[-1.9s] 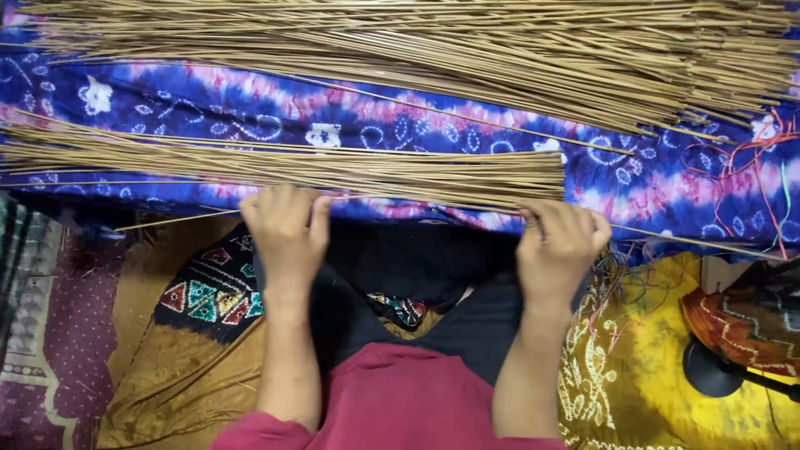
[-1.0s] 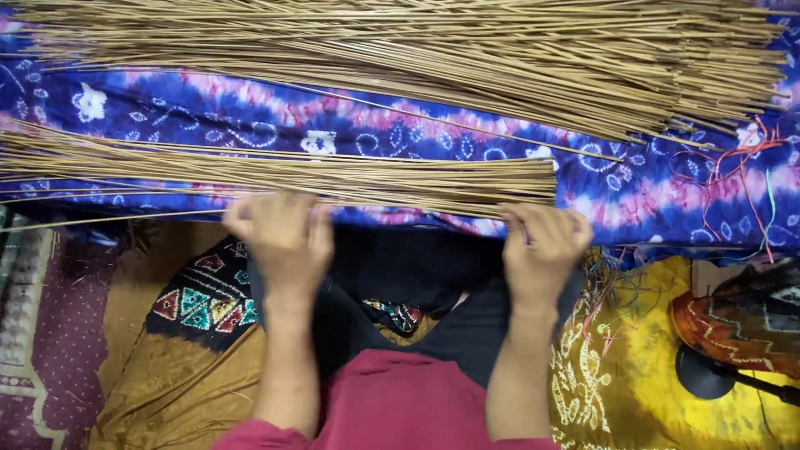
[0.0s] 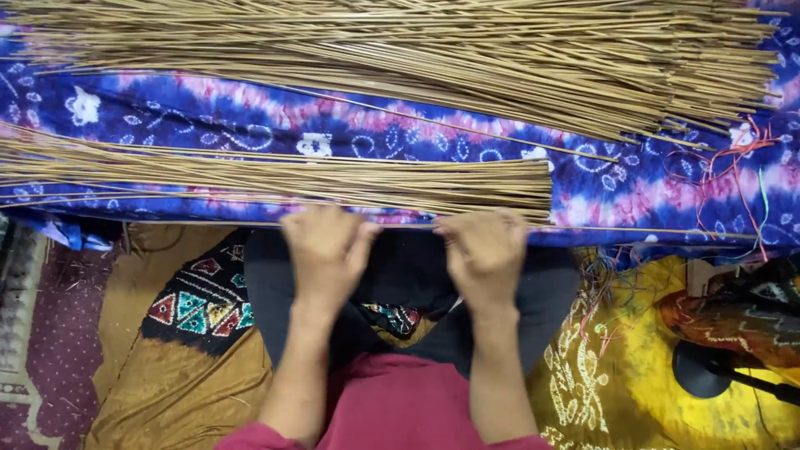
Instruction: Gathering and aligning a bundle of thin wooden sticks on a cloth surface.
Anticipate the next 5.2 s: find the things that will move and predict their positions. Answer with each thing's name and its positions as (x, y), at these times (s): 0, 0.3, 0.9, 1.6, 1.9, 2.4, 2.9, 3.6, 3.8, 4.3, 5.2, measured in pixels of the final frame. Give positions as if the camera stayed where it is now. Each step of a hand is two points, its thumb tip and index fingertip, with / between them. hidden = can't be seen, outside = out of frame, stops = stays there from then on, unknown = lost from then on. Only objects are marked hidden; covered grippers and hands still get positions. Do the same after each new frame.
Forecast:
small bundle of thin wooden sticks: (278, 176) (278, 176) (278, 176) (278, 176) (278, 176) (278, 176) (278, 176) (281, 187) (269, 191) stops
single thin wooden stick: (394, 226) (361, 206) (250, 218) (269, 228) (321, 212) (358, 206) (288, 187) hidden hidden hidden hidden
single thin wooden stick: (369, 106) (369, 106) (369, 106) (369, 106) (369, 106) (369, 106) (369, 106) (369, 106) (369, 106) (379, 129) (282, 236)
left hand: (370, 219)/(356, 228) (267, 198)/(251, 210) (308, 207)/(297, 214) (356, 219)/(340, 228) (304, 210)/(292, 213) (278, 207)/(275, 209) (311, 189)/(307, 190) (338, 183)/(325, 171) (344, 176)/(336, 164) (360, 132)/(354, 127) (388, 223)/(362, 235)
right hand: (443, 222)/(443, 226) (506, 213)/(507, 216) (490, 225)/(493, 213) (444, 229)/(446, 228) (505, 217)/(504, 219) (518, 212)/(522, 216) (508, 195)/(513, 192) (533, 178)/(528, 172) (519, 162)/(516, 153) (516, 157)/(522, 156) (450, 230)/(435, 230)

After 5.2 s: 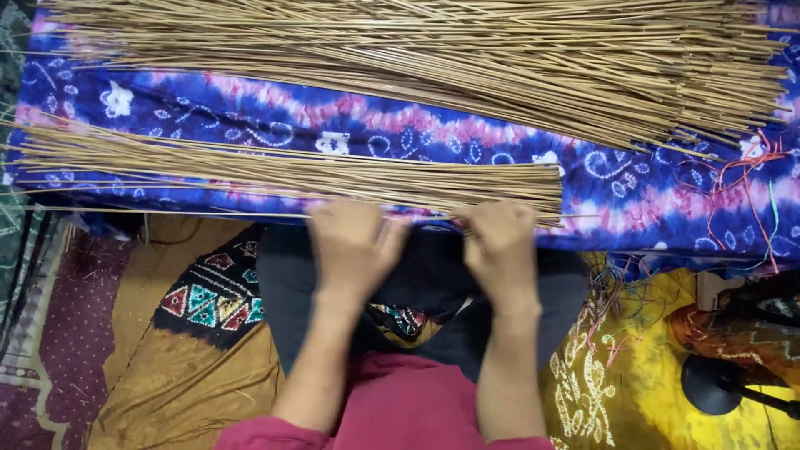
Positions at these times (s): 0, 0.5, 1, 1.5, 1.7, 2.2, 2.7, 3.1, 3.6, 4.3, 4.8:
single thin wooden stick: (312, 216) (347, 236) (292, 227) (408, 209) (398, 226) (394, 218) (338, 215) (426, 224) (318, 221) (384, 227) (323, 207)
left hand: (408, 214)/(382, 225) (431, 240)/(404, 248) (380, 223)/(362, 232) (325, 204)/(315, 212) (406, 226)/(395, 233) (406, 221)/(397, 221) (403, 226)/(399, 223) (424, 235)/(416, 241) (404, 230)/(401, 228) (407, 228)/(398, 236) (395, 216)/(393, 217)
right hand: (467, 223)/(453, 223) (448, 241)/(444, 245) (499, 233)/(494, 235) (530, 224)/(525, 224) (467, 229)/(455, 228) (467, 231)/(461, 228) (491, 228)/(489, 225) (468, 228)/(464, 227) (477, 236)/(475, 232) (453, 231)/(449, 227) (500, 221)/(495, 222)

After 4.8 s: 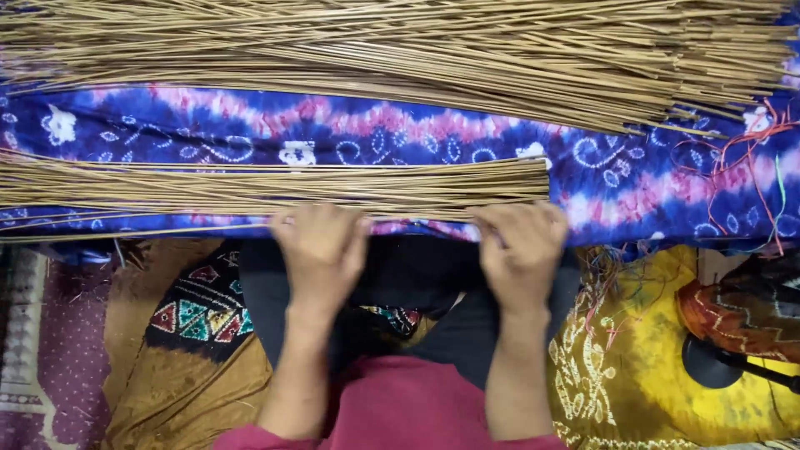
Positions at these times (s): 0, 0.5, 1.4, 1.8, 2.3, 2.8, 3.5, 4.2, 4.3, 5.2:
small bundle of thin wooden sticks: (262, 189) (262, 189) (262, 189) (257, 194) (254, 202) (249, 206) (245, 211) (246, 208) (245, 209) (254, 200)
left hand: (365, 221)/(362, 221) (374, 226)/(371, 228) (358, 220)/(356, 221) (339, 195)/(335, 197) (355, 205)/(330, 181) (354, 205)/(328, 187) (354, 204)/(326, 187) (354, 201)/(327, 186) (354, 201)/(327, 186) (335, 205)/(320, 180)
right hand: (475, 217)/(469, 219) (447, 225)/(454, 209) (437, 212)/(430, 210) (501, 185)/(500, 188) (475, 239)/(483, 185) (470, 246)/(490, 223) (475, 250)/(492, 229) (482, 259)/(488, 233) (481, 258)/(493, 238) (519, 187)/(521, 187)

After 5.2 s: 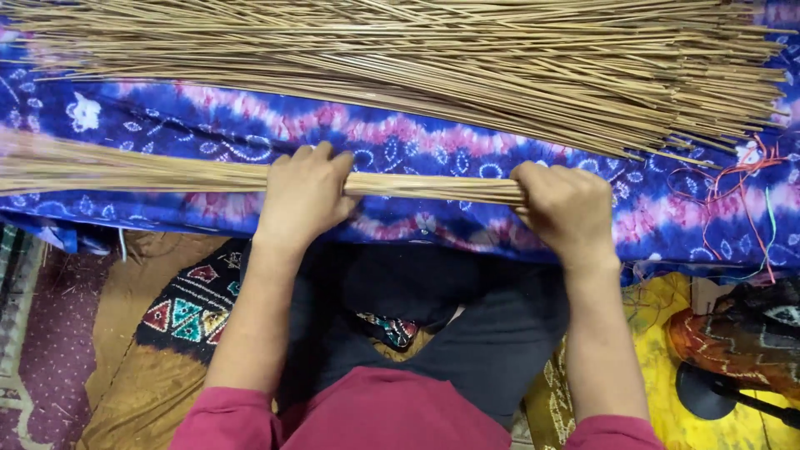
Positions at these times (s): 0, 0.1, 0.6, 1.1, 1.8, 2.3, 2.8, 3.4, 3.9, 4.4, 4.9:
small bundle of thin wooden sticks: (281, 179) (279, 178) (276, 185) (280, 184) (296, 192) (300, 189) (285, 182) (277, 179) (271, 180) stops
left hand: (351, 195)/(339, 171) (344, 195)/(341, 174) (306, 180)/(308, 188) (359, 181)/(357, 189) (349, 202)/(343, 200) (355, 174)/(345, 196) (353, 165)/(342, 186) (345, 154)/(331, 179) (350, 158)/(331, 180) (348, 160)/(333, 182) (353, 166)/(334, 186)
right hand: (523, 186)/(525, 185) (530, 178)/(517, 188) (627, 176)/(555, 133) (589, 177)/(549, 155) (606, 183)/(612, 174) (608, 181)/(552, 153) (586, 183)/(558, 159) (541, 184)/(541, 171) (544, 186)/(540, 183) (535, 181)/(539, 174) (515, 189)/(525, 166)

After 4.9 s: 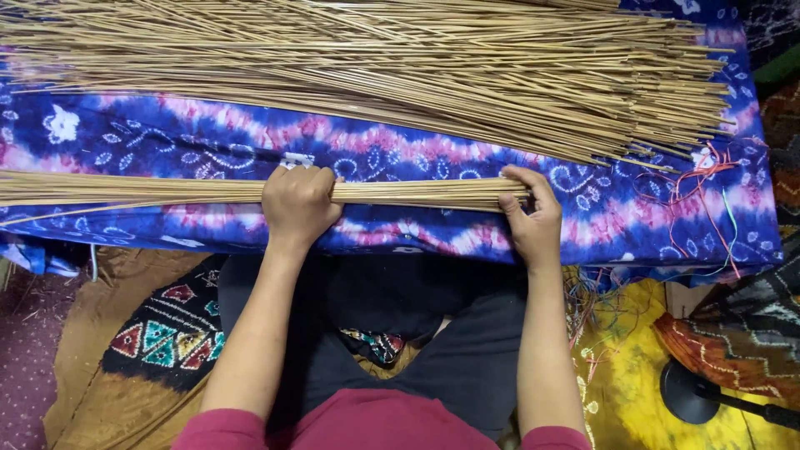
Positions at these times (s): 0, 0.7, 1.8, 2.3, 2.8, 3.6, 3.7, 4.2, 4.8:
small bundle of thin wooden sticks: (262, 191) (271, 186) (272, 194) (282, 199) (274, 202) (279, 195) (278, 193) (283, 189) (273, 176)
left hand: (342, 174)/(323, 193) (334, 174)/(320, 193) (335, 199)/(328, 196) (345, 187)/(334, 201) (360, 190)/(358, 207) (342, 207)/(329, 202) (338, 182)/(327, 198) (349, 172)/(335, 196) (349, 158)/(330, 181)
right hand: (496, 192)/(505, 171) (533, 187)/(520, 182) (493, 178)/(499, 187) (599, 166)/(529, 140) (551, 174)/(517, 162) (609, 173)/(590, 201) (620, 182)/(591, 209) (626, 173)/(562, 141) (515, 183)/(495, 188)

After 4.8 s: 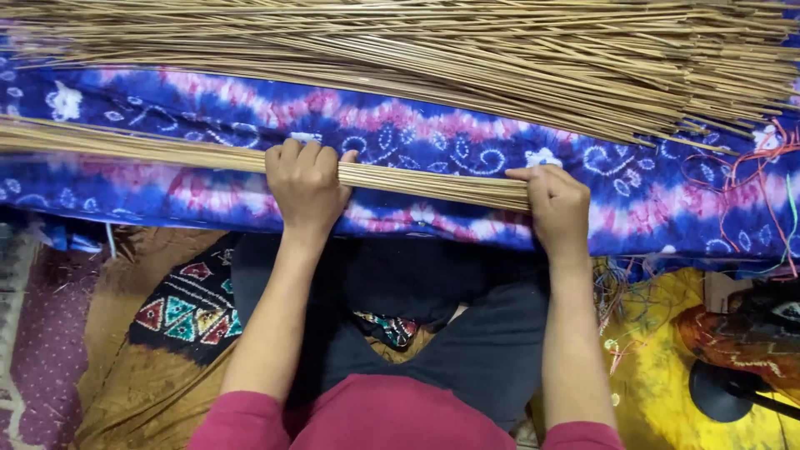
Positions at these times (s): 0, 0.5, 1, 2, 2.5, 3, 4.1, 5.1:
small bundle of thin wooden sticks: (270, 161) (270, 168) (274, 170) (275, 177) (274, 177) (273, 175) (281, 159) (283, 164)
left hand: (350, 143)/(330, 167) (348, 145)/(331, 175) (342, 170)/(336, 167) (344, 158)/(329, 179) (339, 159)/(331, 179) (351, 156)/(332, 181) (350, 173)/(348, 160) (354, 179)/(352, 166)
right hand: (529, 170)/(508, 176) (517, 198)/(526, 194) (520, 176)/(528, 191) (576, 194)/(562, 133) (584, 143)/(525, 151) (459, 213)/(469, 179) (503, 203)/(499, 186) (513, 205)/(509, 193)

